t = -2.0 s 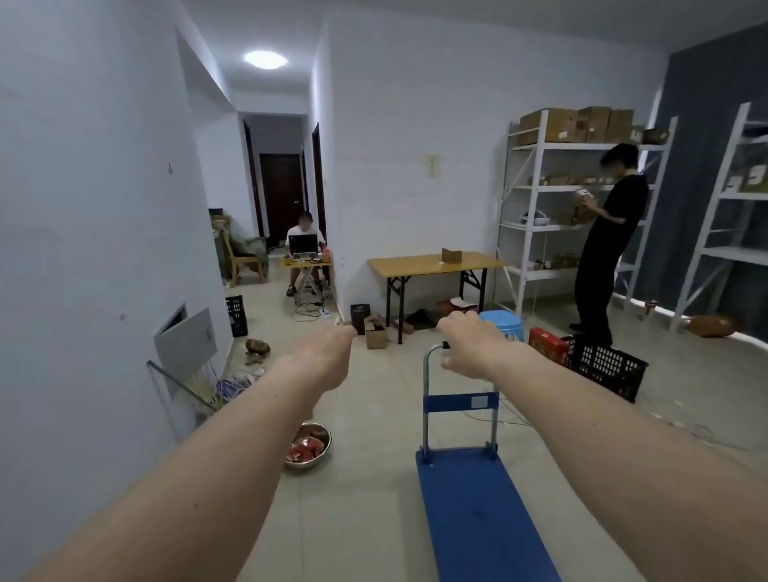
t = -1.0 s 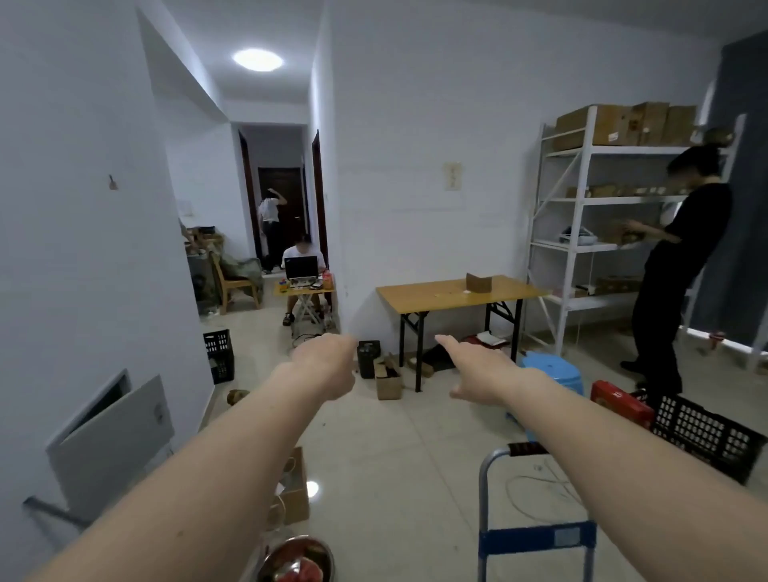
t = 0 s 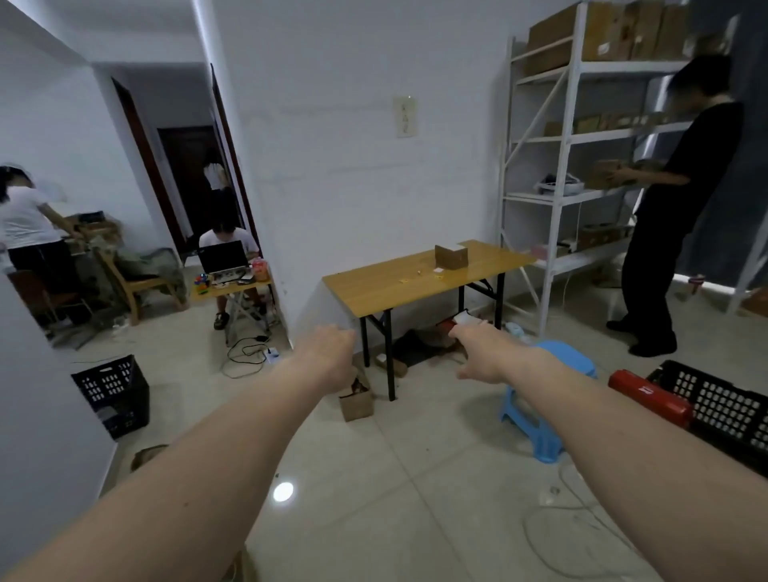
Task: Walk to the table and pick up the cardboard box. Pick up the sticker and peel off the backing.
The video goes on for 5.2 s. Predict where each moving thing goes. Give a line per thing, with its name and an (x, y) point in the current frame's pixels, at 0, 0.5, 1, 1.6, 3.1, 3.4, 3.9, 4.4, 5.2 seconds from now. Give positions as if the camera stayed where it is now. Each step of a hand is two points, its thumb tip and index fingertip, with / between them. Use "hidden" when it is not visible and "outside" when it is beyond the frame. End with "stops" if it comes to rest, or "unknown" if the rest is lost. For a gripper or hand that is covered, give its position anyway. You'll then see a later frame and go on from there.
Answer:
left hand: (349, 360)/(351, 339) (373, 280)/(372, 271) (388, 258)/(387, 257) (425, 230)/(424, 230) (447, 224)/(444, 222) (451, 226)/(451, 224) (447, 254)/(443, 253) (441, 275)/(436, 273) (443, 276)/(438, 275)
right hand: (455, 372)/(453, 340) (427, 281)/(429, 268) (426, 261)/(429, 248) (455, 228)/(456, 223) (458, 224)/(454, 221) (459, 225)/(454, 223) (458, 253)/(453, 255) (463, 273)/(456, 273) (460, 277)/(453, 276)

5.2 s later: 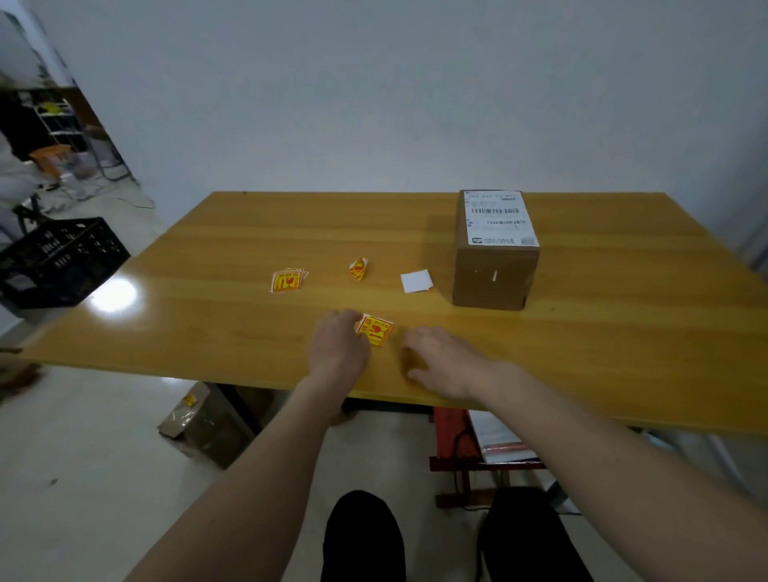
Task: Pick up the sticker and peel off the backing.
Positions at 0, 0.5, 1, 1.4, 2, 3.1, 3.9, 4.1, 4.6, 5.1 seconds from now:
yellow and red fragile sticker: (374, 328) (381, 333) (424, 336) (454, 324) (459, 326) (455, 325) (457, 334) (462, 333) stops
left hand: (360, 331)/(357, 314) (375, 320)/(377, 317) (416, 317)/(423, 330) (450, 335)/(454, 343) (451, 336)/(458, 311) (466, 338)/(463, 321) (461, 336)/(464, 323) (466, 334)/(471, 324) stops
right hand: (408, 370)/(401, 344) (403, 355)/(390, 343) (432, 344)/(434, 330) (469, 331)/(479, 320) (476, 318)/(479, 313) (467, 323)/(466, 334) (462, 336)/(462, 345) (464, 337)/(462, 345) (462, 335)/(460, 343) (465, 335)/(467, 342)

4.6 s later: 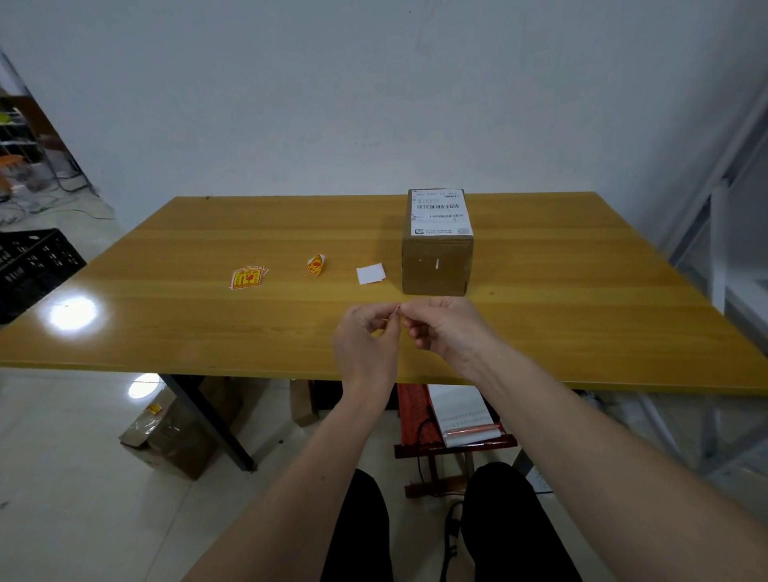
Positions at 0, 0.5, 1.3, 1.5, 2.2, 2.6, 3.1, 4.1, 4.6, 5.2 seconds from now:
yellow and red fragile sticker: (397, 312) (401, 312) (397, 319) (397, 322) (395, 324) (408, 311) (415, 304) (408, 329) (411, 317) (410, 321)
left hand: (400, 309)/(403, 302) (401, 310)/(407, 300) (400, 313)/(403, 303) (400, 313)/(404, 303) (399, 316)/(408, 304) (408, 313)/(406, 304) (407, 312)/(415, 302) (398, 323)/(409, 321) (402, 319)/(409, 322) (404, 322)/(419, 328)
right hand: (397, 309)/(395, 316) (400, 309)/(401, 315) (398, 312)/(401, 317) (399, 310)/(400, 316) (397, 316)/(398, 320) (401, 313)/(404, 319) (406, 311)/(408, 317) (403, 326)/(406, 332) (405, 326)/(406, 333) (407, 328)/(412, 336)

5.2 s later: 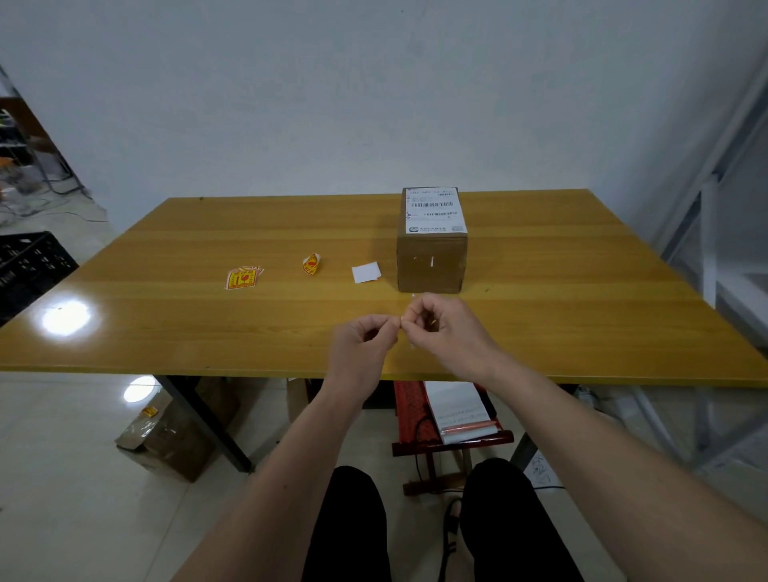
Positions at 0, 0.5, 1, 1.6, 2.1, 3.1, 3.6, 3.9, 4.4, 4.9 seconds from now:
yellow and red fragile sticker: (406, 318) (402, 311) (386, 303) (401, 319) (399, 325) (404, 324) (412, 334) (418, 329) (417, 323) (415, 324)
left hand: (399, 319)/(414, 325) (389, 316)/(406, 320) (394, 311)/(408, 320) (387, 316)/(402, 331) (381, 318)/(397, 330) (403, 315)/(403, 313) (412, 329)/(414, 343) (416, 322)/(416, 337) (412, 319)/(412, 335) (406, 321)/(408, 336)
right hand: (402, 325)/(407, 333) (410, 322)/(408, 327) (399, 317)/(394, 317) (406, 324)/(405, 330) (407, 330)/(409, 331) (413, 323)/(409, 325) (408, 333)/(417, 347) (421, 322)/(427, 334) (425, 318)/(436, 332) (426, 320)/(436, 335)

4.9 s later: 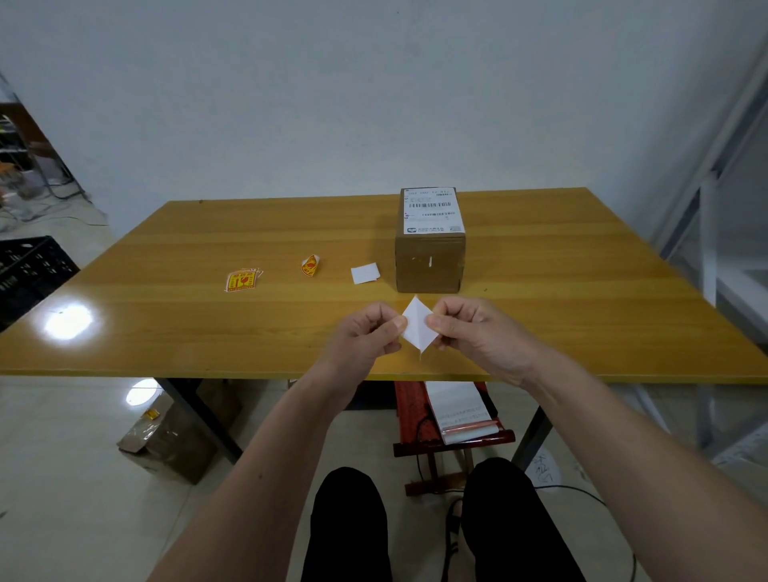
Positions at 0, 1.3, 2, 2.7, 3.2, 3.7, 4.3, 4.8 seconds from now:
yellow and red fragile sticker: (413, 324) (413, 324) (410, 322) (408, 315) (406, 317) (401, 316) (391, 314) (357, 319)
white sticker backing paper: (426, 325) (437, 325) (437, 324) (437, 317) (441, 317) (439, 317) (437, 315) (454, 307)
left hand: (404, 322)/(406, 336) (402, 321)/(403, 336) (398, 318)/(401, 335) (392, 313)/(393, 330) (390, 314)/(392, 332) (381, 313)/(379, 332) (370, 311)/(370, 327) (353, 311)/(350, 328)
right hand: (424, 320)/(434, 335) (437, 320)/(449, 335) (441, 320)/(452, 336) (444, 315)/(454, 330) (449, 315)/(457, 330) (450, 314)/(458, 329) (451, 311)/(460, 327) (457, 304)/(465, 319)

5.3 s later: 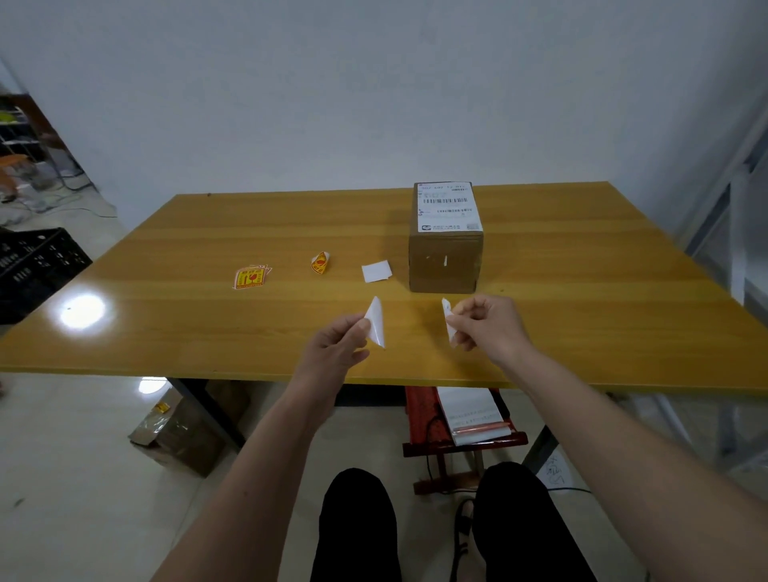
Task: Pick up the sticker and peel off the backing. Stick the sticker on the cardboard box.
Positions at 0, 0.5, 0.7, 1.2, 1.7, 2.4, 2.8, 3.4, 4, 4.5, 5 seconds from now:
yellow and red fragile sticker: (374, 322) (379, 314) (392, 316) (421, 318) (442, 297) (433, 335) (425, 331) (415, 321) (436, 298) (443, 261) (445, 256)
left hand: (367, 321)/(381, 319) (369, 317)/(385, 306) (382, 318)/(403, 305) (400, 324)/(397, 323) (400, 347)/(385, 348) (435, 336)/(433, 319) (419, 312)/(419, 323) (416, 314)/(408, 307) (423, 280)/(426, 281) (438, 254)/(430, 247) (440, 243)/(413, 230)
right hand: (448, 319)/(452, 319) (426, 315)/(419, 320) (413, 314)/(405, 333) (429, 326)/(442, 329) (443, 311)/(452, 313) (444, 343)/(451, 337) (445, 331)/(470, 324) (427, 281)/(424, 308) (445, 285)/(448, 292) (452, 251)/(455, 259) (455, 244)/(457, 251)

